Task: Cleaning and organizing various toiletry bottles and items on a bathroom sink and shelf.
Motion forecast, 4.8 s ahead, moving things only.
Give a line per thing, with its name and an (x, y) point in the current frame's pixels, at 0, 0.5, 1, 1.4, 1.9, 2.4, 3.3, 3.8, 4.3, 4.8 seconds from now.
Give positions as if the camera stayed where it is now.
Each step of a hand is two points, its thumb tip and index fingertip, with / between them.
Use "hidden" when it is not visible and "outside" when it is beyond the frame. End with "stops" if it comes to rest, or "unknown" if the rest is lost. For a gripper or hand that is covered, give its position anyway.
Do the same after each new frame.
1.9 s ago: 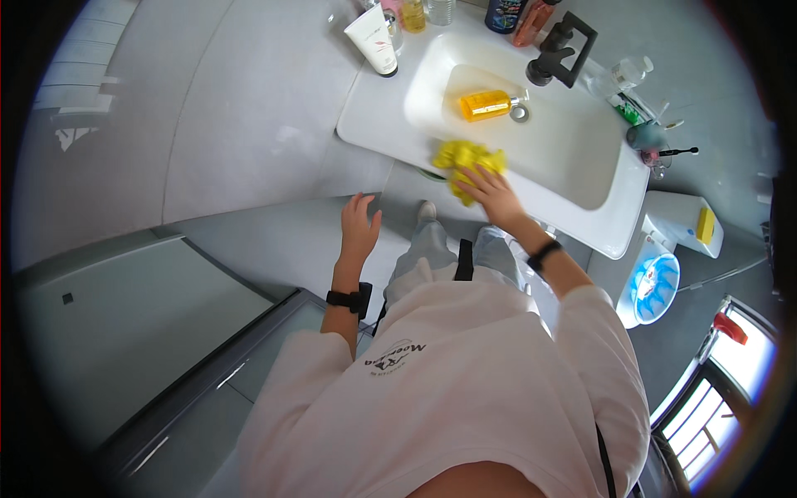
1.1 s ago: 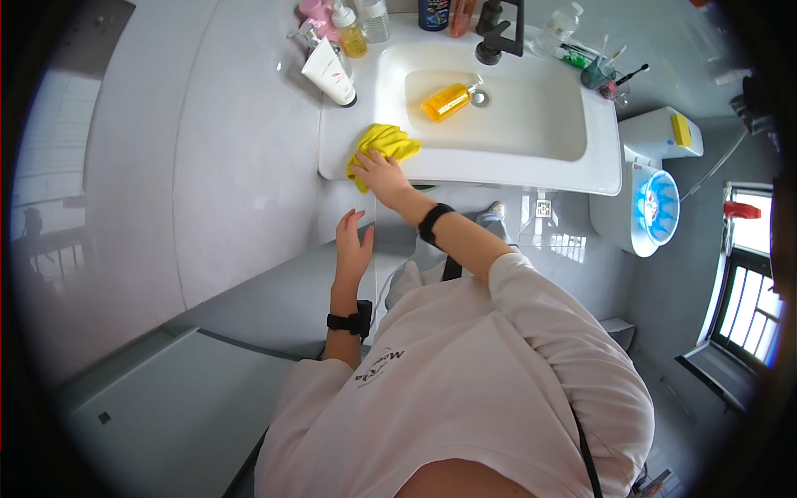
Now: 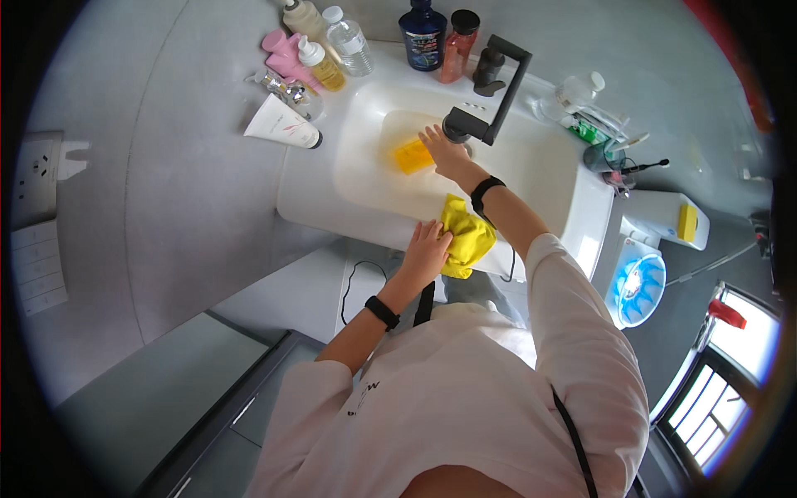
yellow cleaning cloth: (467, 237) (467, 238) (467, 237) (468, 238) (459, 240) (470, 174) (452, 169) (473, 181) (457, 183) (439, 181)
orange soap pump bottle: (415, 154) (462, 168) (596, 207) (598, 209) (611, 214) stops
left hand: (446, 255)/(449, 236) (447, 252)/(450, 236) (445, 247)/(449, 231) (448, 250)/(451, 234) (451, 222)/(453, 214) (431, 178)/(430, 161) (449, 209)/(442, 199) (420, 168)/(420, 162) (403, 168)/(410, 161) (407, 209)/(410, 190)
right hand: (440, 166)/(425, 133) (472, 187)/(467, 152) (605, 194)/(606, 187) (612, 198)/(615, 198) (482, 229)/(486, 211) (532, 182)/(533, 172) (479, 198)/(478, 191) (516, 192)/(520, 183) (509, 194)/(511, 175) (467, 193)/(464, 180)

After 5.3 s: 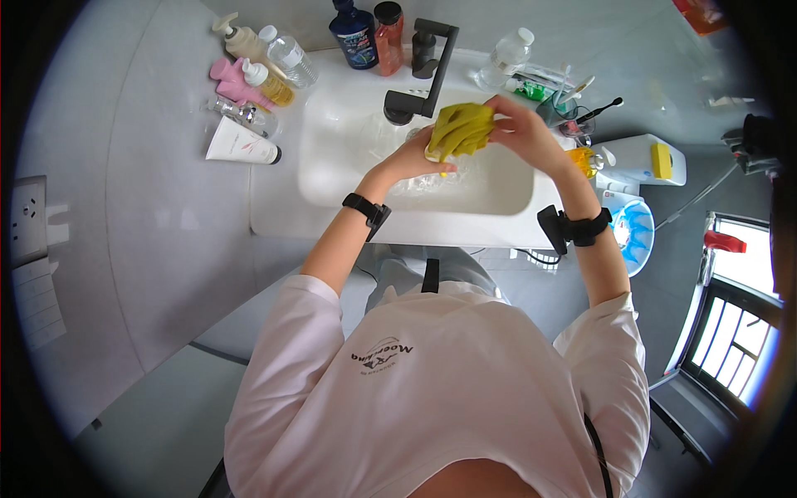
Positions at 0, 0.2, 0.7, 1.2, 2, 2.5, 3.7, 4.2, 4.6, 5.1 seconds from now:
yellow cleaning cloth: (460, 129) (478, 117) (464, 145) (459, 160) (352, 181) (346, 186) (403, 130) (412, 127) (410, 131) (415, 143)
left hand: (453, 168)/(444, 126) (467, 146)/(470, 132) (473, 162)/(472, 153) (457, 167)/(453, 155) (360, 195)/(345, 182) (358, 200)/(345, 185) (400, 117)/(413, 123) (405, 114)/(421, 118) (412, 118)/(423, 124) (422, 159)/(417, 153)
right hand: (490, 134)/(480, 114) (511, 118)/(509, 97) (478, 166)/(463, 119) (466, 163)/(460, 151) (431, 171)/(417, 151) (438, 165)/(433, 150) (443, 80)/(447, 79) stops

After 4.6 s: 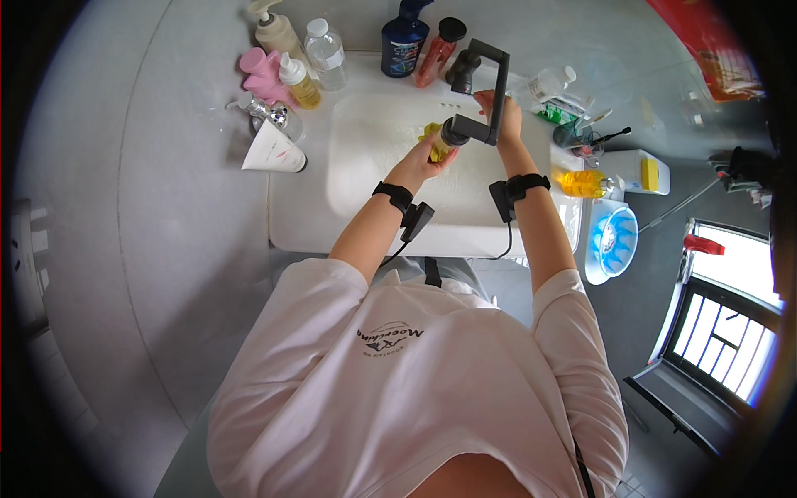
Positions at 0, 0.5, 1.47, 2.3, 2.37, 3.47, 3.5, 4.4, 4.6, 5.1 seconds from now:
yellow cleaning cloth: (436, 143) (443, 156) (437, 183) (456, 187) (455, 189) (491, 205) (492, 205) (519, 242) (506, 255) (513, 208)
left hand: (440, 131)/(447, 137) (450, 172)/(443, 166) (452, 196)/(445, 196) (446, 192)/(443, 187) (444, 194)/(442, 191) (427, 189)/(424, 195) (424, 185)/(421, 191) (447, 259)/(451, 255) (440, 270)/(444, 267) (449, 195)/(435, 182)
right hand: (476, 97)/(477, 96) (477, 98)/(479, 98) (448, 186)/(452, 162) (461, 197)/(461, 190) (461, 202)/(460, 195) (561, 224)/(557, 225) (564, 226)/(561, 226) (572, 290)/(571, 288) (553, 290)/(551, 294) (557, 221)/(557, 217)

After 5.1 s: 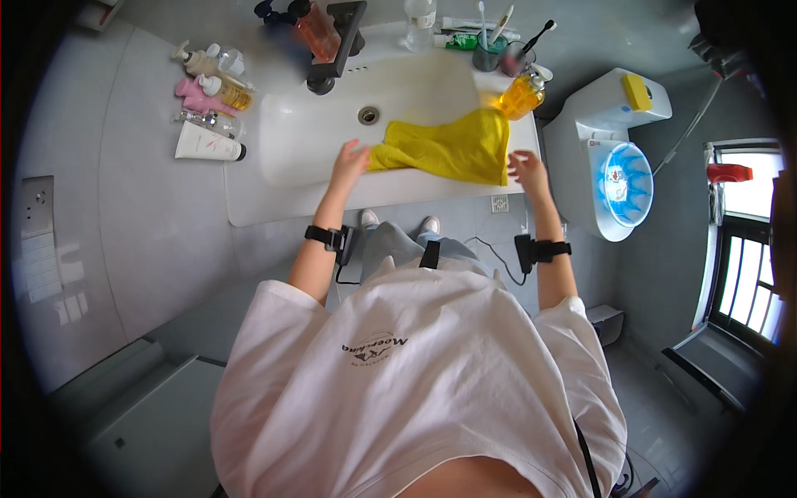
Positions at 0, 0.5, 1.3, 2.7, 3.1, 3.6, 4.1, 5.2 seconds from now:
yellow cleaning cloth: (448, 148) (462, 155) (522, 148) (495, 178) (477, 170) (477, 168) (457, 161) (277, 187)
left hand: (366, 148)/(359, 142) (413, 161)/(426, 146) (457, 147)/(463, 141) (439, 204)/(444, 199) (423, 175)/(424, 167) (424, 187)/(421, 180) (432, 187)/(433, 184) (268, 255)/(273, 252)
right hand: (510, 154)/(515, 152) (501, 178)/(498, 167) (578, 195)/(580, 184) (550, 228)/(552, 211) (509, 204)/(508, 182) (506, 195)/(510, 191) (462, 181)/(467, 167) (274, 206)/(278, 176)

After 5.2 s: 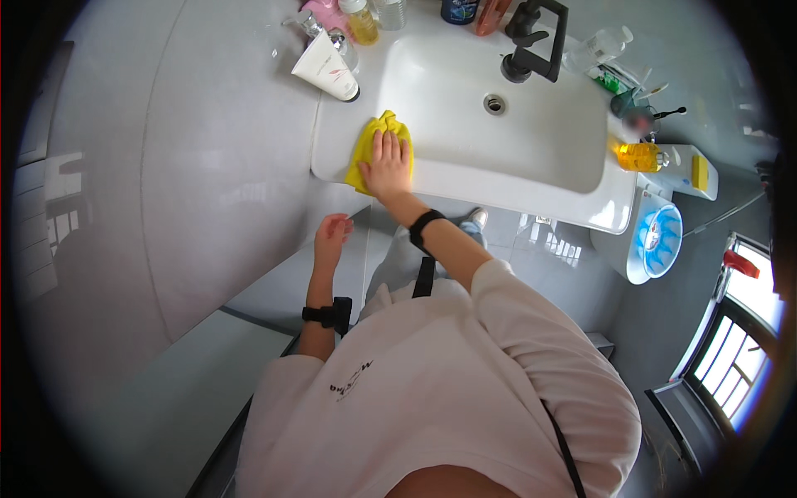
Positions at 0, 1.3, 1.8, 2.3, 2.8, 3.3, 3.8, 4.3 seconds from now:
yellow cleaning cloth: (377, 147) (460, 172) (480, 176) (472, 141) (465, 164) (450, 165) (474, 130) (478, 137)
white tube with black cap: (326, 68) (326, 68) (337, 62) (464, 82) (455, 98) (451, 104) (450, 140) (484, 85)
left hand: (344, 220)/(348, 217) (344, 121)/(307, 105) (372, 82)/(358, 74) (445, 126)/(465, 121) (446, 137)/(456, 132) (437, 147)/(450, 139) (434, 143)/(448, 143) (485, 175)/(451, 151)
right hand: (367, 167)/(382, 135) (459, 182)/(464, 155) (492, 163)/(496, 157) (488, 158)/(483, 125) (473, 166)/(467, 134) (458, 172)/(446, 141) (492, 111)/(462, 106) (497, 147)/(485, 118)

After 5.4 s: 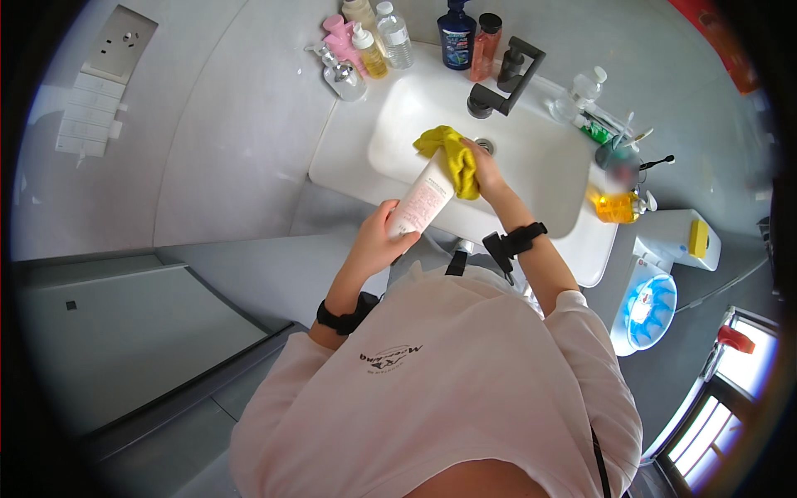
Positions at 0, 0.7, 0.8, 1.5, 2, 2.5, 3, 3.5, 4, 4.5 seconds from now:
yellow cleaning cloth: (453, 157) (534, 157) (543, 161) (490, 173) (389, 172) (450, 152) (408, 143) (384, 146) (420, 176) (587, 307)
white tube with black cap: (422, 199) (460, 172) (461, 168) (463, 171) (352, 144) (352, 126) (399, 107) (395, 101) (445, 133) (545, 198)
left hand: (416, 233)/(402, 206) (442, 222)/(434, 184) (437, 209)/(437, 179) (402, 159)/(421, 161) (314, 107)/(330, 121) (306, 124)/(322, 122) (369, 160)/(382, 152) (365, 155)/(377, 156) (404, 164)/(413, 164) (534, 193)/(516, 191)
right hand: (460, 145)/(450, 141) (550, 147)/(530, 129) (566, 152)/(545, 130) (490, 161)/(499, 148) (388, 160)/(389, 152) (470, 134)/(455, 118) (427, 129)/(424, 119) (405, 126)/(398, 120) (437, 165)/(427, 157) (610, 326)/(604, 303)

